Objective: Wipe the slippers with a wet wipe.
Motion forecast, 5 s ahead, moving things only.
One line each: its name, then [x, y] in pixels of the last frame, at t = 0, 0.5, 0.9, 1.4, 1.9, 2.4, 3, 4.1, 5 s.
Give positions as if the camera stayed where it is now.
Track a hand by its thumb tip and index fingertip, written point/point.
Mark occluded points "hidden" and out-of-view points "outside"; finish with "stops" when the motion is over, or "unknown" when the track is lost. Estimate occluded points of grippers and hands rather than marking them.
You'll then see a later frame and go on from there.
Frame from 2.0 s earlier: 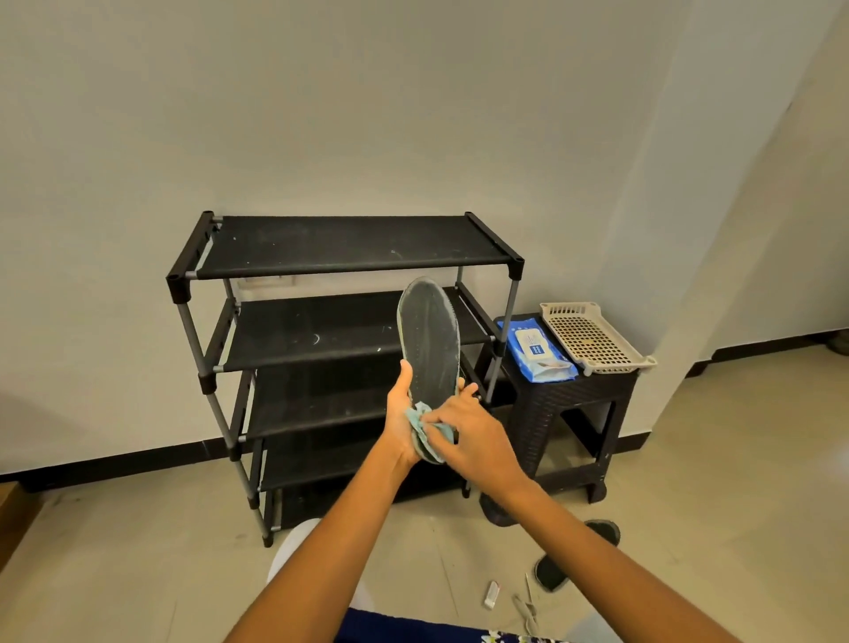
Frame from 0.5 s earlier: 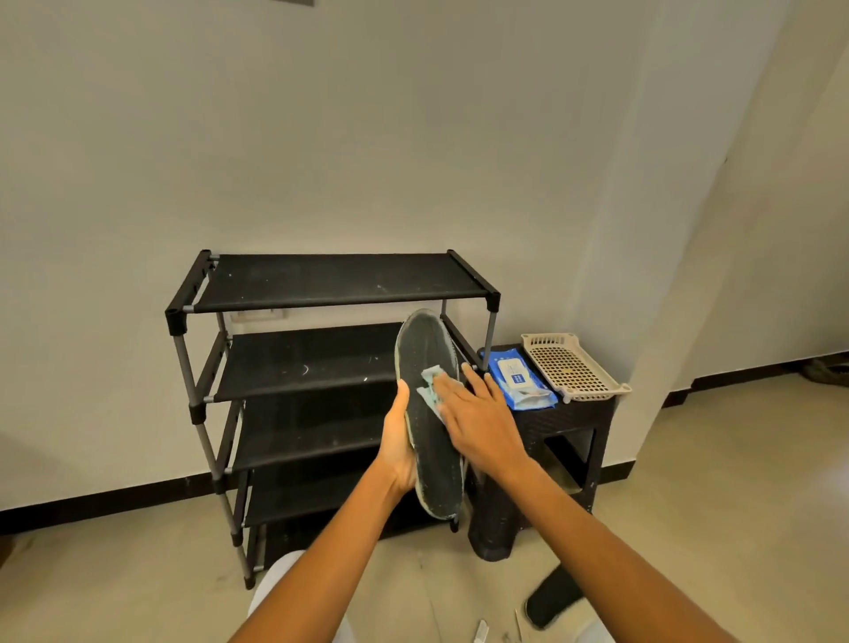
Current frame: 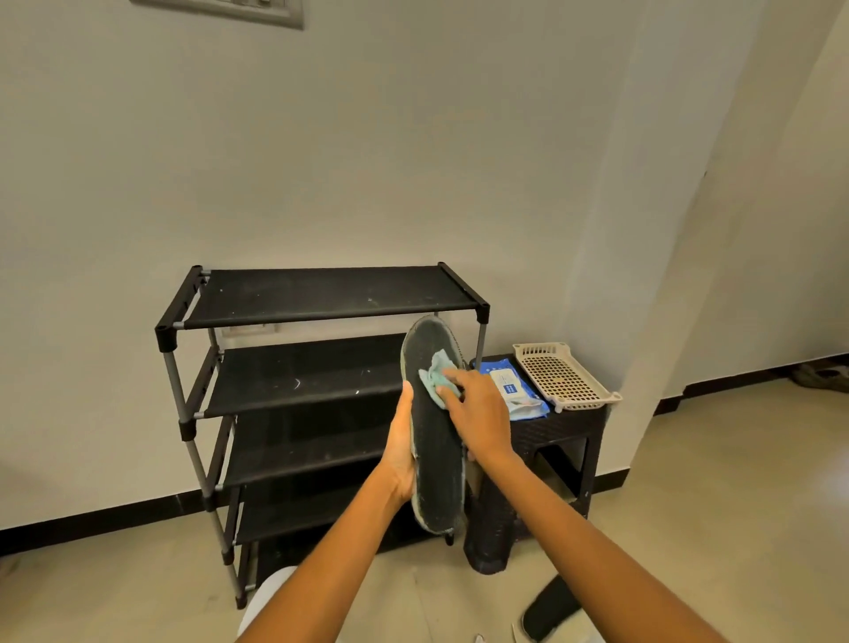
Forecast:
light blue wet wipe: [439, 377] [447, 394] [404, 423] [426, 398] [448, 365] [415, 403] [446, 420] [428, 438] [448, 400]
black slipper insole: [435, 424] [435, 450] [433, 462] [444, 476] [462, 474] [437, 457] [437, 453] [425, 436] [442, 412]
left hand: [414, 385]/[460, 400] [412, 392]/[458, 407] [393, 381]/[444, 400] [405, 384]/[457, 401] [428, 370]/[481, 394] [400, 364]/[452, 383] [391, 375]/[447, 391] [398, 394]/[448, 405] [412, 371]/[461, 389]
right hand: [442, 384]/[445, 368] [453, 402]/[450, 396] [412, 432]/[408, 432] [428, 406]/[425, 404] [451, 362]/[449, 360] [416, 403]/[409, 400] [443, 417]/[447, 403] [431, 432]/[430, 433] [451, 396]/[446, 389]

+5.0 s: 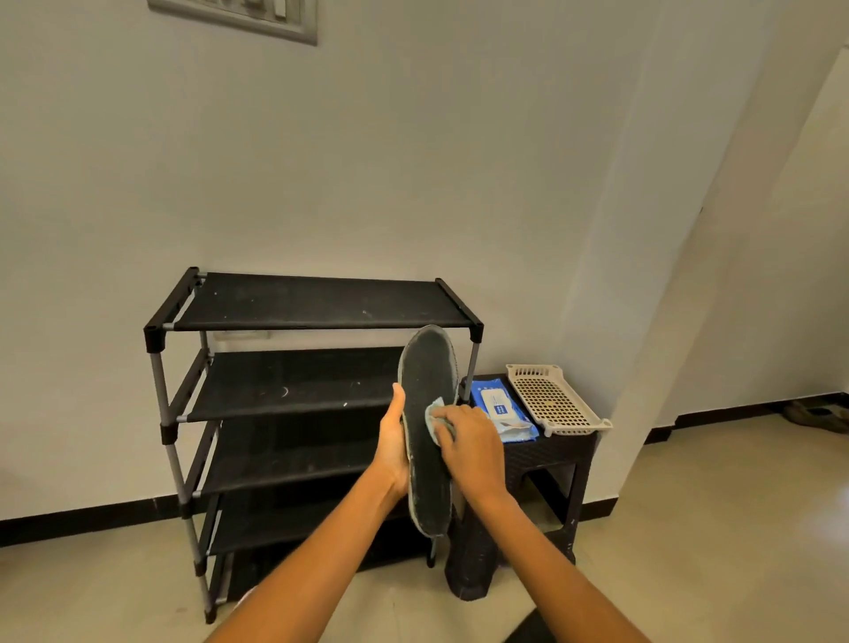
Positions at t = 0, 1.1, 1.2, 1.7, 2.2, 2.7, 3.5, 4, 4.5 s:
light blue wet wipe: [435, 419] [428, 434] [408, 461] [444, 434] [446, 437] [419, 454] [464, 421] [441, 461] [461, 462]
black slipper insole: [428, 431] [425, 413] [412, 413] [426, 415] [432, 409] [425, 405] [428, 386] [428, 403] [444, 425]
left hand: [400, 388]/[449, 408] [408, 397]/[456, 415] [397, 396]/[446, 417] [411, 398]/[456, 416] [415, 396]/[460, 418] [407, 389]/[457, 416] [442, 390]/[494, 413] [423, 399]/[472, 425] [435, 417]/[479, 444]
right hand: [438, 415]/[434, 408] [430, 426]/[431, 430] [410, 455]/[411, 458] [458, 422]/[444, 412] [445, 426]/[442, 420] [420, 448]/[418, 437] [462, 417]/[466, 415] [441, 458]/[443, 463] [461, 449]/[460, 449]

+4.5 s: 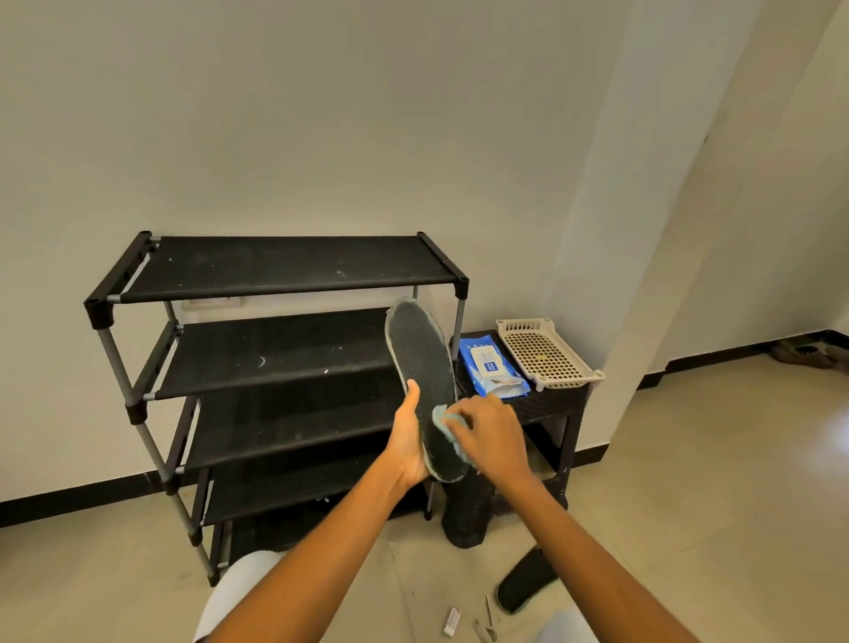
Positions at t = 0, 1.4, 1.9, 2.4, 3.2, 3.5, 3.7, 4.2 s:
light blue wet wipe: [447, 426] [569, 580] [590, 632] outside [557, 533] [495, 480] [443, 473] [398, 423]
black slipper insole: [428, 388] [567, 536] [578, 589] [571, 607] stops
pink slipper insole: hidden outside outside outside [559, 525] [507, 466] [449, 441] [400, 407]
left hand: [418, 380]/[466, 406] [552, 528]/[552, 531] [565, 573]/[559, 586] outside [551, 522]/[568, 530] [492, 461]/[517, 466] [439, 440]/[465, 444] [386, 410]/[413, 415]
right hand: [446, 412]/[446, 413] [577, 564]/[570, 557] unknown

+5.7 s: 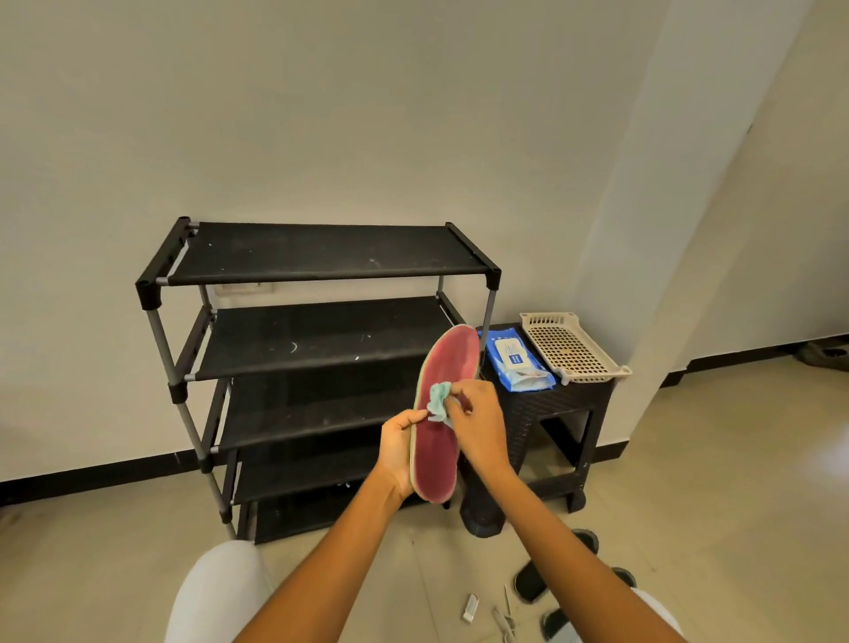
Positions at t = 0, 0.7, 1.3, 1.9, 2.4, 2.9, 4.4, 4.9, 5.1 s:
light blue wet wipe: [439, 402] [417, 469] [426, 429] [449, 392] [443, 406] [431, 426] [417, 409] [405, 428] [428, 392]
pink slipper insole: [442, 412] [423, 462] [422, 460] [436, 460] [441, 456] [433, 457] [426, 448] [417, 445] [421, 455]
left hand: [433, 416]/[451, 419] [414, 415]/[450, 427] [422, 408]/[444, 425] [430, 409]/[456, 419] [436, 402]/[465, 414] [426, 405]/[456, 420] [414, 385]/[451, 406] [403, 386]/[442, 406] [415, 394]/[448, 409]
right hand: [446, 397]/[444, 393] [422, 463]/[421, 462] [432, 433]/[433, 437] [445, 407]/[446, 393] [440, 437]/[432, 415] [433, 452]/[430, 442] [422, 418]/[411, 409] [412, 441]/[401, 432] [441, 394]/[433, 389]

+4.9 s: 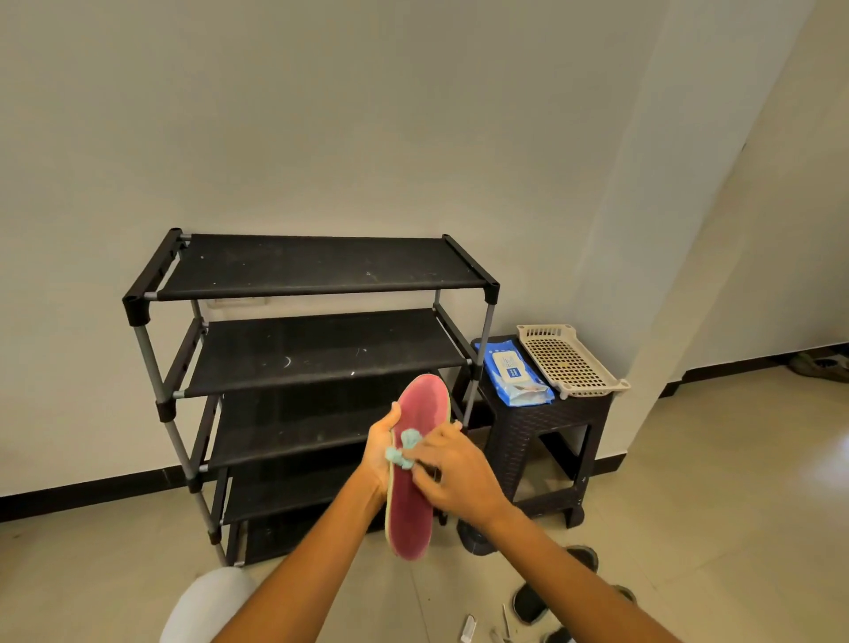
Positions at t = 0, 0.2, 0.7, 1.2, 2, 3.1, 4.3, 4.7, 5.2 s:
light blue wet wipe: [403, 449] [426, 412] [423, 419] [421, 430] [401, 431] [432, 392] [434, 421] [404, 474] [405, 451]
pink slipper insole: [415, 467] [420, 477] [415, 473] [415, 470] [413, 455] [421, 452] [430, 425] [409, 417] [413, 408]
left hand: [401, 404]/[440, 425] [413, 413]/[447, 428] [403, 411]/[438, 425] [404, 410]/[438, 426] [395, 396]/[432, 412] [401, 402]/[431, 405] [409, 388]/[443, 401] [390, 411]/[426, 417] [396, 404]/[430, 409]
right hand: [411, 464]/[399, 454] [440, 414]/[432, 408] [434, 421]/[434, 424] [431, 425]/[424, 423] [405, 447]/[397, 442] [439, 388]/[446, 389] [446, 417]/[440, 419] [404, 468]/[402, 463] [409, 450]/[409, 454]

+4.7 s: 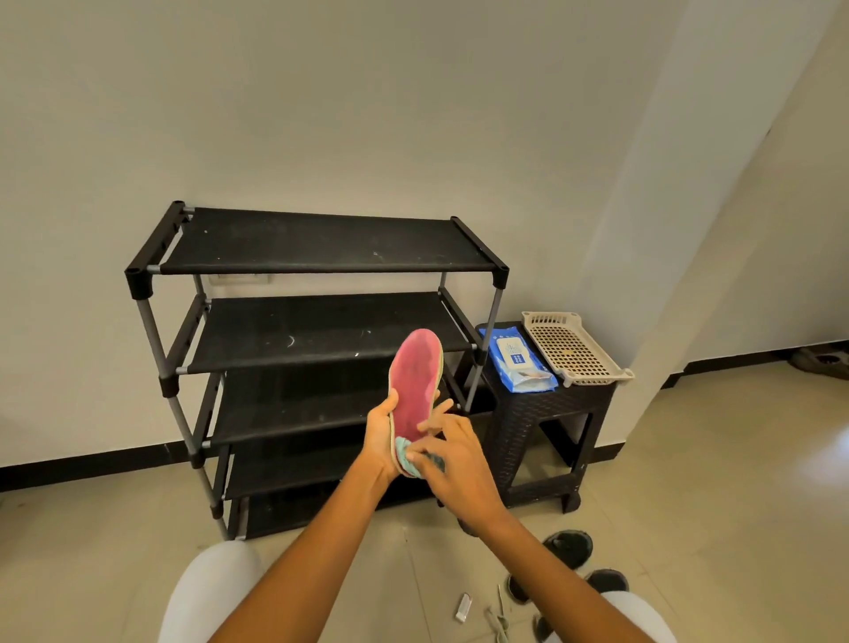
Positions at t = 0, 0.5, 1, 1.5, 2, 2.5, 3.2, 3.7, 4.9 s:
light blue wet wipe: [409, 456] [410, 433] [442, 396] [466, 402] [488, 412] [570, 436] [641, 634] outside [583, 496]
pink slipper insole: [414, 400] [419, 392] [452, 372] [479, 385] [493, 390] [552, 436] [628, 634] outside outside
pink slipper insole: hidden hidden hidden hidden hidden outside outside outside [558, 502]
left hand: [395, 393]/[431, 401] [401, 387]/[435, 393] [437, 365]/[466, 373] [467, 378]/[492, 387] [479, 384]/[505, 394] [540, 422]/[559, 435] [614, 588]/[618, 610] [602, 625]/[602, 629] [562, 474]/[587, 496]
right hand: [409, 451]/[407, 445] [414, 432]/[414, 437] [445, 409]/[444, 411] [478, 409]/[471, 399] [492, 421]/[488, 423] [572, 443]/[563, 441] outside/[641, 642] outside [590, 499]/[581, 491]

